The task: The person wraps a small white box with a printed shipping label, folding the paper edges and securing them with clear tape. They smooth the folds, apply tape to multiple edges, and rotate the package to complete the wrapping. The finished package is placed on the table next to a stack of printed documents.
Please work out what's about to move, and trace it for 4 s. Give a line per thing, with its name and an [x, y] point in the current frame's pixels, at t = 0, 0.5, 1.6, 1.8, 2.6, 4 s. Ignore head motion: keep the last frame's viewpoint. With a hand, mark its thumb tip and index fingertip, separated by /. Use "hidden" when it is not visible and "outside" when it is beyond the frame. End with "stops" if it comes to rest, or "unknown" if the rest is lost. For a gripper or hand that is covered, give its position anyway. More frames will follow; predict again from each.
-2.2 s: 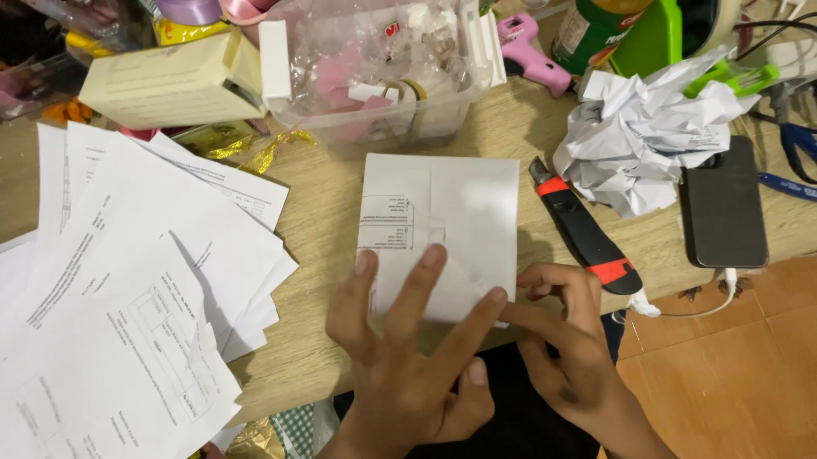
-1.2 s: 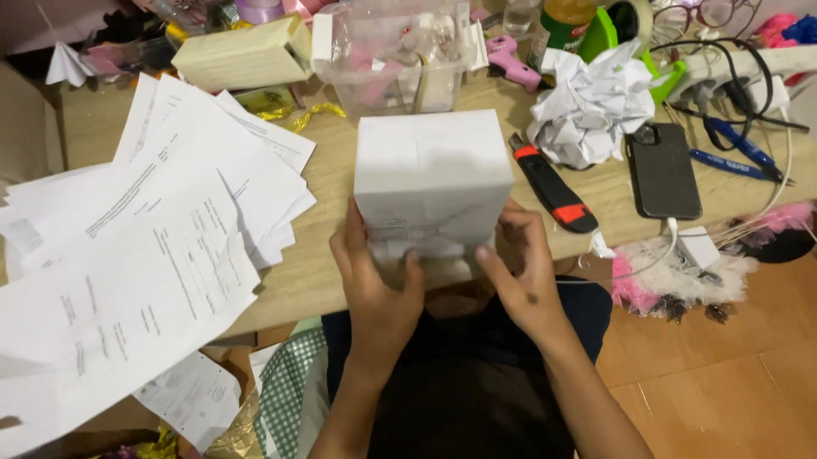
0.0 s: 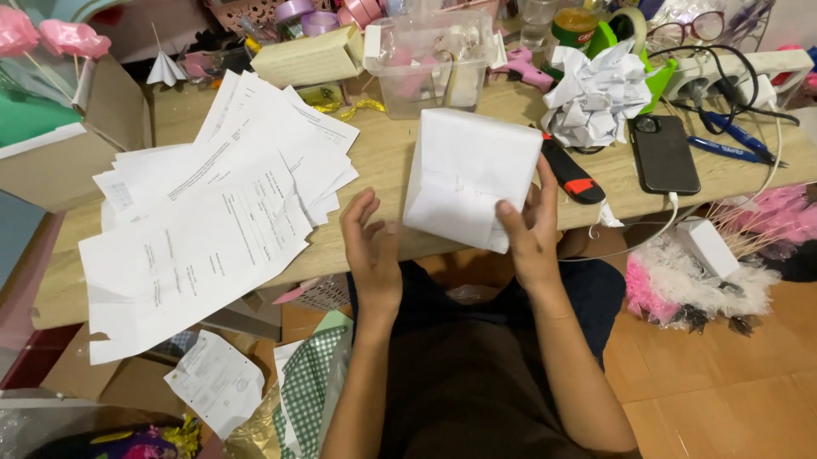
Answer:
white paper-wrapped box: [470, 179] [465, 177] [475, 179] [456, 181] [443, 177] [443, 171]
left hand: [393, 225]/[375, 193] [453, 227]/[411, 186] [499, 249]/[477, 203] [438, 223]/[406, 175] [471, 224]/[457, 190] [492, 211]/[460, 169]
right hand: [501, 200]/[542, 151] [485, 198]/[519, 154] [519, 166]/[534, 138] [501, 194]/[507, 170] [476, 162]/[481, 179] [695, 33]/[699, 61]

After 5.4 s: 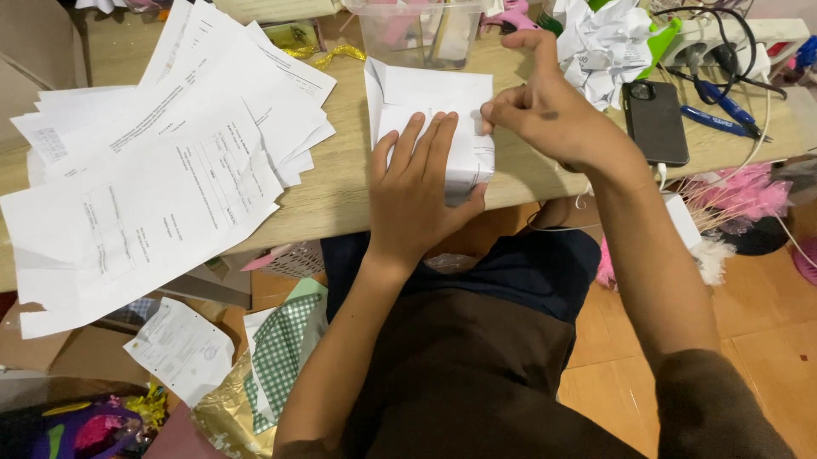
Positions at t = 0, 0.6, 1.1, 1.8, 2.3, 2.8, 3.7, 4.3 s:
white paper-wrapped box: [434, 130] [434, 130] [434, 130] [434, 130] [436, 129] [451, 146] [458, 150] [458, 144]
left hand: [483, 178]/[453, 117] [484, 178]/[458, 117] [480, 177]/[464, 122] [482, 180]/[463, 124] [483, 184]/[460, 121] [470, 237]/[441, 199] [421, 157]/[409, 133] [452, 149]/[439, 156]
right hand: [489, 106]/[499, 52] [472, 131]/[464, 86] [479, 135]/[480, 86] [499, 152]/[515, 80] [469, 176]/[468, 130] [531, 114]/[501, 99] [500, 155]/[528, 144] [469, 149]/[469, 122]

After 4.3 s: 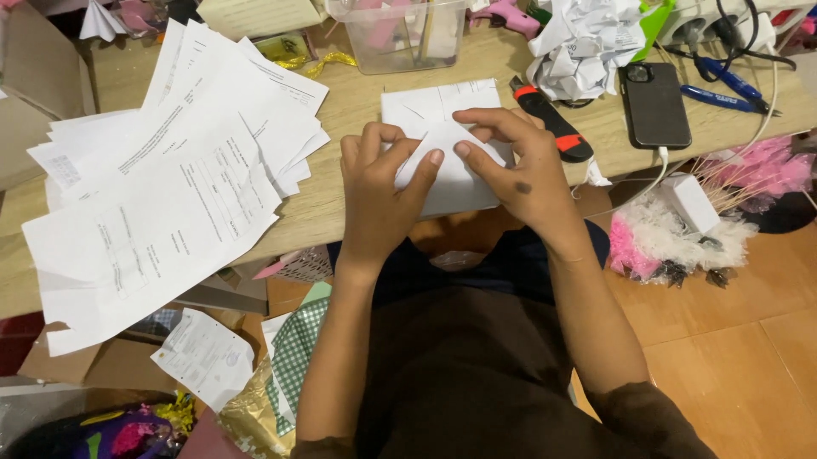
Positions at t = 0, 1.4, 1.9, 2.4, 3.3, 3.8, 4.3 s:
white paper-wrapped box: [446, 144] [452, 135] [457, 126] [457, 128] [453, 133] stops
strip of clear tape: hidden hidden hidden hidden [601, 29] [499, 118] [469, 119]
left hand: [439, 150]/[429, 158] [437, 114]/[408, 84] [443, 106]/[413, 80] [442, 107]/[413, 80] [435, 112]/[404, 81] [437, 113]/[421, 80] [439, 115]/[430, 74]
right hand: [458, 148]/[456, 121] [454, 113]/[465, 64] unknown

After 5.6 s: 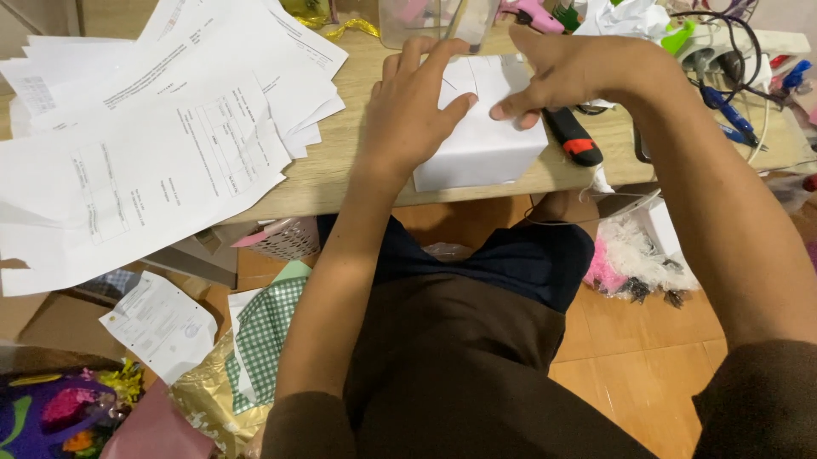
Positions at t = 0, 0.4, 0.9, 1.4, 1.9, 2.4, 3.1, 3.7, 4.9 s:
white paper-wrapped box: [477, 122] [478, 122] [479, 122] [479, 121] [475, 125] [492, 136] [492, 128] [489, 109] [489, 109]
strip of clear tape: hidden hidden hidden hidden hidden hidden hidden [573, 184] [526, 211]
left hand: [470, 98]/[464, 53] [469, 97]/[465, 52] [472, 98]/[465, 54] [471, 96]/[471, 54] [456, 103]/[434, 83] [505, 175]/[446, 130] [512, 175]/[448, 124] [581, 196]/[567, 165] [528, 183]/[535, 183]
right hand: [498, 121]/[504, 70] [500, 121]/[511, 91] [530, 143]/[517, 31] [491, 97]/[523, 36] [624, 18]/[623, 8] outside/[685, 9] [697, 44]/[698, 70] [583, 182]/[578, 174] [530, 219]/[524, 229]

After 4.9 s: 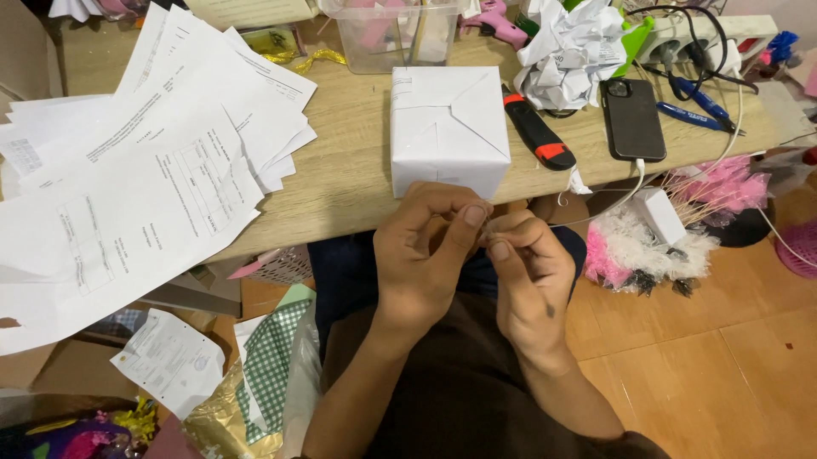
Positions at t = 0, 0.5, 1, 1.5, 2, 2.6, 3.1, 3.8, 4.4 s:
strip of clear tape: [485, 231] [482, 173] [498, 170] [505, 163] [504, 163] [504, 165] [508, 166] [505, 185] hidden
left hand: [480, 206]/[487, 204] [461, 169]/[468, 159] [464, 183]/[500, 137] [467, 183]/[503, 135] [469, 186]/[501, 134] [470, 188]/[503, 140] [468, 189]/[505, 143] [468, 183]/[503, 147] [483, 178]/[501, 145]
right hand: [492, 237]/[489, 247] [507, 178]/[493, 177] [530, 169]/[505, 164] [548, 151]/[512, 158] [547, 157]/[514, 158] [551, 159]/[513, 162] [553, 161]/[517, 164] [532, 184]/[518, 172] [466, 208]/[504, 162]

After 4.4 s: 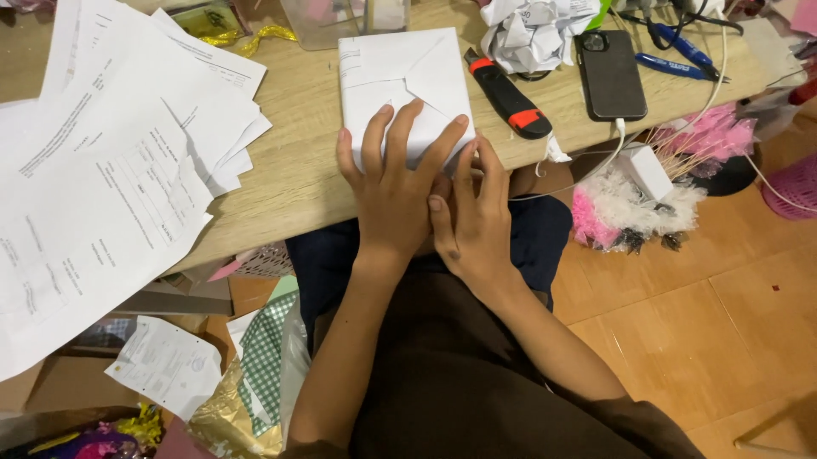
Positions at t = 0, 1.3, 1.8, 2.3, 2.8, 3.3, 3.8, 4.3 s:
strip of clear tape: hidden hidden hidden [499, 144] [466, 107] [450, 109] [456, 108] [465, 104]
left hand: [448, 157]/[464, 120] [372, 184]/[363, 145] [421, 176]/[429, 154] [485, 142]/[485, 146] [421, 119]/[452, 113] [421, 115]/[447, 111] [445, 91]/[440, 111] [456, 81]/[446, 103]
right hand: [433, 192]/[467, 139] outside/[643, 15] [612, 65]/[568, 90] [527, 122]/[485, 139] [494, 135]/[485, 107] [479, 145]/[462, 118] [504, 136]/[467, 121] [505, 136]/[469, 119]

